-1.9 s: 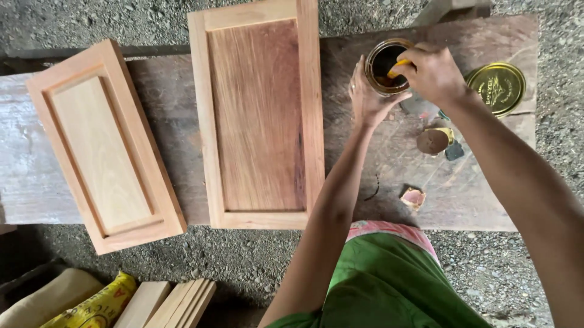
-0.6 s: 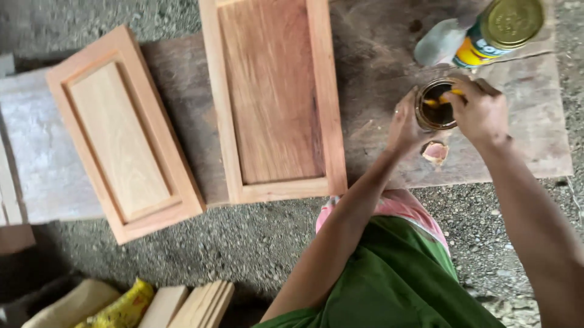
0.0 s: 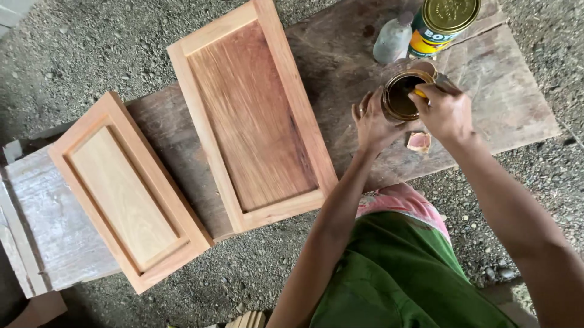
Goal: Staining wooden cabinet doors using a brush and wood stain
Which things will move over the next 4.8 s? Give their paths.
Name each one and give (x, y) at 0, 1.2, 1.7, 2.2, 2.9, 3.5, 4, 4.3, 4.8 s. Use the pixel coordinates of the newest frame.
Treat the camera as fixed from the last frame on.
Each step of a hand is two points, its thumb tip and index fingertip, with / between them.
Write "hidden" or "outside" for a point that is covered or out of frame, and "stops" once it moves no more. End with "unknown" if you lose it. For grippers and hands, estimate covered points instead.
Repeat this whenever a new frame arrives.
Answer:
yellow-handled paintbrush: (419, 93) (408, 92) (414, 92) (416, 107) (413, 92) (410, 87) (427, 82) stops
small pink scrap of sandpaper: (419, 141) (419, 141) (419, 141) (419, 141) (419, 141) (419, 141) (419, 139) (444, 93) (421, 68)
left hand: (415, 124)/(381, 87) (417, 120)/(382, 86) (412, 123)/(380, 90) (413, 121)/(382, 90) (419, 123)/(385, 87) (424, 119)/(387, 83) (421, 121)/(382, 84) (420, 119)/(383, 85) (430, 119)/(379, 81)
right hand: (415, 96)/(418, 92) (430, 95)/(421, 94) (445, 92)/(413, 107) (436, 105)/(419, 110) (406, 98)/(408, 92) (407, 90)/(414, 88) (422, 142)/(425, 126) (452, 93)/(455, 92) (421, 92)/(425, 63)

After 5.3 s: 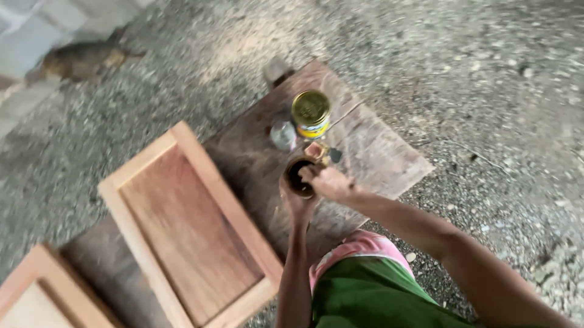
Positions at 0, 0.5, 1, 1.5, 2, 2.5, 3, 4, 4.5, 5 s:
yellow-handled paintbrush: (308, 177) (303, 175) (302, 179) (298, 181) (293, 175) (306, 168) (311, 180) (304, 170) (317, 168) (309, 179)
right hand: (305, 180)/(304, 177) (301, 178)/(299, 171) (297, 181)/(299, 176) (292, 186)/(295, 177) (291, 181)/(293, 173) (301, 176)/(309, 163) (314, 185)/(303, 173) (296, 177)/(298, 169) (312, 173)/(313, 168) (309, 182)/(304, 186)

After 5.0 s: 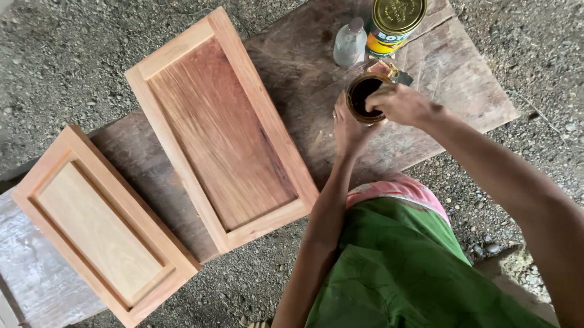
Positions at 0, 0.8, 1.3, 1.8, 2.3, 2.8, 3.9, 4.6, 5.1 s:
open orange can of wood stain: (367, 98) (363, 99) (372, 100) (379, 105) (386, 101) (385, 100) (370, 95) (373, 97) (376, 98)
yellow-handled paintbrush: (374, 104) (364, 95) (404, 73) (392, 100) (399, 89) (417, 78) (388, 83) (413, 80) (383, 78)
left hand: (382, 120)/(347, 91) (381, 123)/(345, 91) (384, 122)/(344, 90) (397, 120)/(365, 93) (402, 118)/(372, 85) (393, 118)/(366, 88) (379, 113)/(353, 92) (384, 120)/(346, 89) (385, 114)/(354, 89)
right hand: (376, 106)/(370, 110) (367, 108)/(355, 102) (413, 58)/(419, 58) (382, 94)/(389, 96) (397, 74)/(401, 74) (419, 50)/(436, 63) (375, 89)/(380, 84) (425, 69)/(427, 70) (371, 89)/(379, 79)

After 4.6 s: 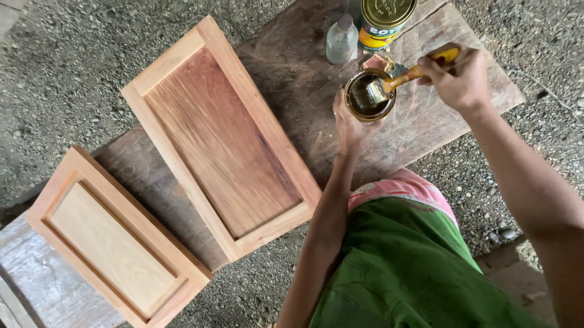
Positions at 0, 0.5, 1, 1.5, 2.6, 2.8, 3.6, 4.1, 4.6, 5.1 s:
open orange can of wood stain: (370, 95) (372, 97) (372, 93) (375, 94) (379, 97) (381, 94) (381, 98) (377, 97) stops
yellow-handled paintbrush: (409, 76) (379, 75) (391, 78) (425, 77) (393, 88) (390, 88) (412, 88) (427, 81) (429, 77) (394, 92)
left hand: (384, 117)/(341, 90) (383, 111)/(350, 89) (384, 112)/(348, 89) (386, 117)/(348, 87) (393, 113)/(361, 85) (395, 108)/(369, 82) (391, 116)/(360, 87) (393, 121)/(356, 86) (388, 120)/(350, 88) (387, 111)/(357, 88)
right hand: (421, 63)/(423, 64) (367, 87)/(374, 77) (387, 77)/(396, 75) (444, 67)/(450, 67) (380, 89)/(386, 85) (389, 95)/(390, 92) (413, 83)/(418, 81) (442, 74)/(446, 75) (445, 62)/(446, 69) (384, 92)/(393, 92)

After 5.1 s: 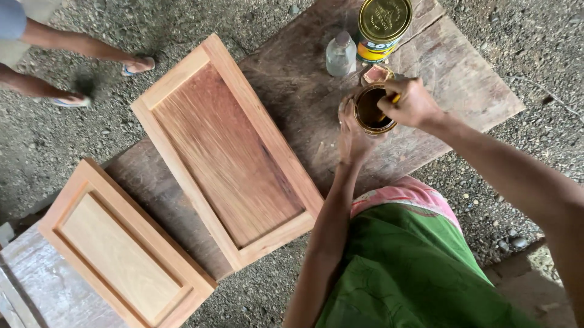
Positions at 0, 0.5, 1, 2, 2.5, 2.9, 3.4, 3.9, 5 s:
open orange can of wood stain: (374, 109) (372, 107) (369, 103) (361, 107) (358, 109) (359, 103) (360, 113) stops
yellow-handled paintbrush: (391, 103) (396, 99) (398, 104) (394, 109) (364, 101) (375, 92) (378, 111) stops
large reddish wooden cabinet door: (227, 155) (227, 155) (227, 155) (227, 155) (227, 155) (227, 155) (227, 155) (238, 155) (245, 165)
left hand: (385, 121)/(354, 99) (380, 121)/(349, 99) (378, 120)/(345, 96) (382, 127)/(327, 109) (384, 125)/(338, 102) (381, 120)/(332, 102) (324, 176)/(320, 170) (222, 242)/(218, 250) (215, 242)/(220, 251)
right hand: (382, 102)/(390, 103) (388, 87)/(394, 89) (387, 107)/(392, 101) (386, 107)/(393, 102) (357, 104)/(360, 97) (358, 93)/(357, 84) (389, 115)/(393, 101) (317, 177)/(328, 178) (315, 179)/(309, 169)

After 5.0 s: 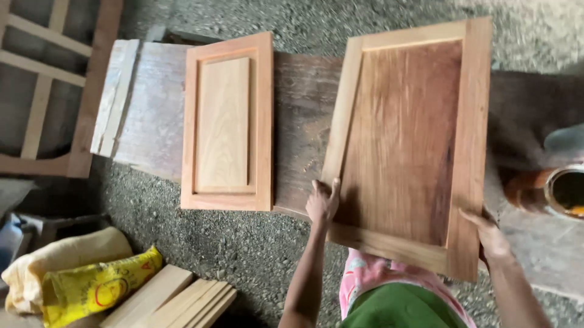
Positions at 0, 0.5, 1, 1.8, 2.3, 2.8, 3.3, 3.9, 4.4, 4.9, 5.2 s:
large reddish wooden cabinet door: (408, 146) (480, 153) (396, 153) (381, 157) (381, 153) (395, 155) (398, 163) (396, 172) (395, 186) (401, 182) (402, 187)
left hand: (336, 178)/(321, 188) (387, 203)/(383, 201) (400, 190)/(386, 156) (343, 180)/(342, 152) (310, 161)/(311, 163) (339, 160)/(328, 164) (345, 173)/(329, 168) (440, 238)/(438, 232) (429, 237)/(427, 225) (323, 208)/(321, 211) (326, 205)/(324, 211)
right hand: (469, 209)/(463, 197) (536, 249)/(561, 210) (363, 236)/(384, 197) (425, 210)/(420, 215) (442, 232)/(431, 239) (444, 227)/(439, 233) (451, 235)/(457, 234) (454, 231)/(468, 226) (457, 230)/(469, 222) (420, 225)/(428, 238) (347, 218)/(347, 213)

